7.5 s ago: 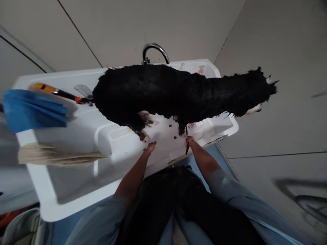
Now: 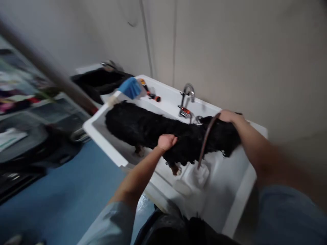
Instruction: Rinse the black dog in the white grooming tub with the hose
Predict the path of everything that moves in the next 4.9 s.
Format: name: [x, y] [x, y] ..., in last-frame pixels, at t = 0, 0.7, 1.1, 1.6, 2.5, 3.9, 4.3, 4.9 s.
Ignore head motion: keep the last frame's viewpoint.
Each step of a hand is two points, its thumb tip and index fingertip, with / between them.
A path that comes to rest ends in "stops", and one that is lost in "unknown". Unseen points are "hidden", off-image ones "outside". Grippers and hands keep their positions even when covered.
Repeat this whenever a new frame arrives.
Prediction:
hose with spray head: hidden hidden [208, 145] [193, 144] [198, 152] [208, 141] [212, 146] [192, 138]
left hand: [171, 137]/[168, 141] [178, 141]/[175, 148] [182, 140]/[179, 146] [185, 138]/[182, 143] [187, 131]/[184, 136] [190, 129]/[186, 136] stops

